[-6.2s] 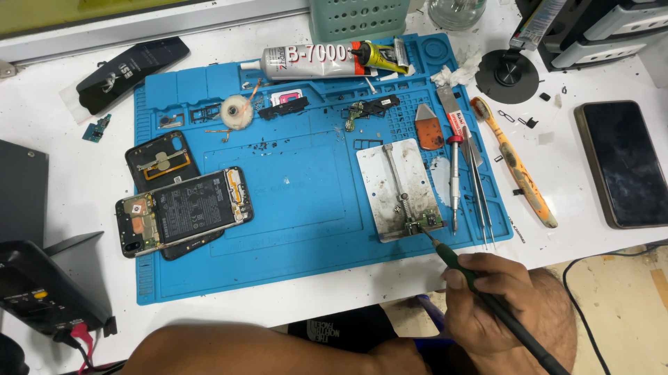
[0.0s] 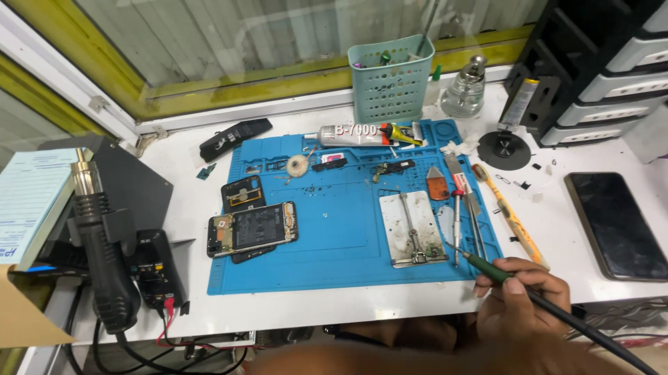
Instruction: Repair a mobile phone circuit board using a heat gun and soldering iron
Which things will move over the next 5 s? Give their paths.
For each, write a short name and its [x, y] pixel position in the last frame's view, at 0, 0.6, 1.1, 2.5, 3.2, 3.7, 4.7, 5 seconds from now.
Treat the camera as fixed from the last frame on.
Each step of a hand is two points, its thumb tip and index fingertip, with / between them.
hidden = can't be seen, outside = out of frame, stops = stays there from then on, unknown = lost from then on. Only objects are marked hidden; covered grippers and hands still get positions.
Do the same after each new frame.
green and black soldering iron: [534, 298] [536, 296] [538, 288] [533, 295] [542, 293] [529, 288] [519, 285] [515, 282]
flux syringe with metal rod plunger: [421, 46] [421, 46] [426, 30] [379, 82] [376, 138] [404, 134] [419, 144] [407, 144]
left hand: outside [390, 56]/[397, 46] [408, 56]/[404, 45] [383, 91]/[385, 76] [377, 156]/[398, 141] [398, 142]/[413, 151] [415, 156]/[429, 164] [404, 153]/[415, 172]
right hand: [515, 279]/[521, 279] [514, 279]/[520, 279] [519, 274]/[522, 275] [514, 280]/[518, 276] [524, 279]/[530, 277] [515, 274]/[518, 273] [500, 270]/[504, 267] [499, 271]/[504, 269]

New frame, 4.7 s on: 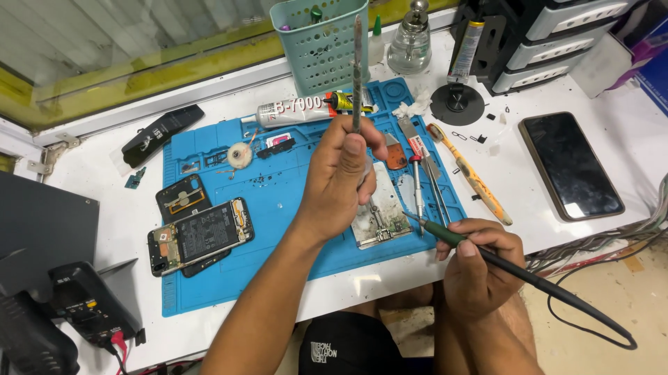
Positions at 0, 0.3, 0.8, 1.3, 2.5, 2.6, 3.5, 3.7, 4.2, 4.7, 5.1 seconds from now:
green and black soldering iron: [488, 256] [485, 254] [486, 258] [484, 259] [485, 260] [485, 259] [480, 261] [472, 260] [477, 261] stops
flux syringe with metal rod plunger: [357, 125] [344, 126] [340, 140] [343, 141] [347, 143] [347, 142] [346, 143] [345, 144] [348, 145] stops
left hand: [357, 139]/[377, 143] [344, 136]/[363, 155] [338, 135]/[352, 157] [342, 137]/[357, 157] [348, 140]/[362, 160] [350, 141]/[363, 159] [347, 145]/[364, 163] [346, 144]/[365, 164] [348, 148]/[369, 167] [352, 151]/[375, 169] [350, 151]/[369, 170]
right hand: [468, 244]/[473, 239] [468, 245]/[472, 242] [471, 247]/[477, 244] [468, 248]/[474, 245] [469, 249]/[476, 247] [469, 250]/[475, 246] [462, 250]/[465, 245] [451, 249]/[456, 247] [458, 249]/[463, 246] stops

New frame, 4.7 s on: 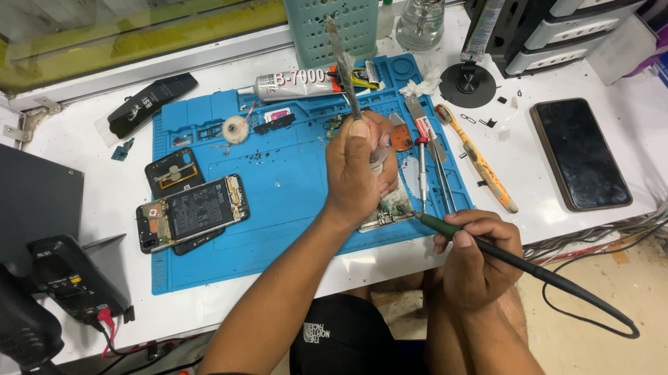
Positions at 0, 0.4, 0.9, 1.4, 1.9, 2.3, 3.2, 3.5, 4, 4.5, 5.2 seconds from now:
green and black soldering iron: [484, 248] [485, 246] [488, 247] [487, 246] [488, 247] [488, 247] [487, 247] [488, 247] [489, 248] [503, 255] [507, 258]
flux syringe with metal rod plunger: [359, 121] [360, 120] [358, 122] [353, 122] [349, 121] [353, 123] [347, 122] [350, 122] [349, 122] [260, 65] outside
left hand: [361, 124]/[383, 146] [359, 125]/[377, 147] [358, 123]/[381, 145] [354, 125]/[372, 146] [350, 124]/[370, 145] [353, 125]/[375, 145] [349, 125]/[369, 145] [350, 126]/[372, 146] [350, 128]/[371, 149] [282, 65]/[256, 58] outside
right hand: [464, 233]/[470, 231] [467, 235]/[471, 232] [470, 234]/[475, 231] [470, 235]/[476, 231] [471, 236]/[477, 232] [470, 236]/[475, 233] [470, 235]/[475, 232] [470, 235]/[476, 231] [470, 235]/[475, 232] [477, 238]/[478, 237] [483, 243]/[482, 241]

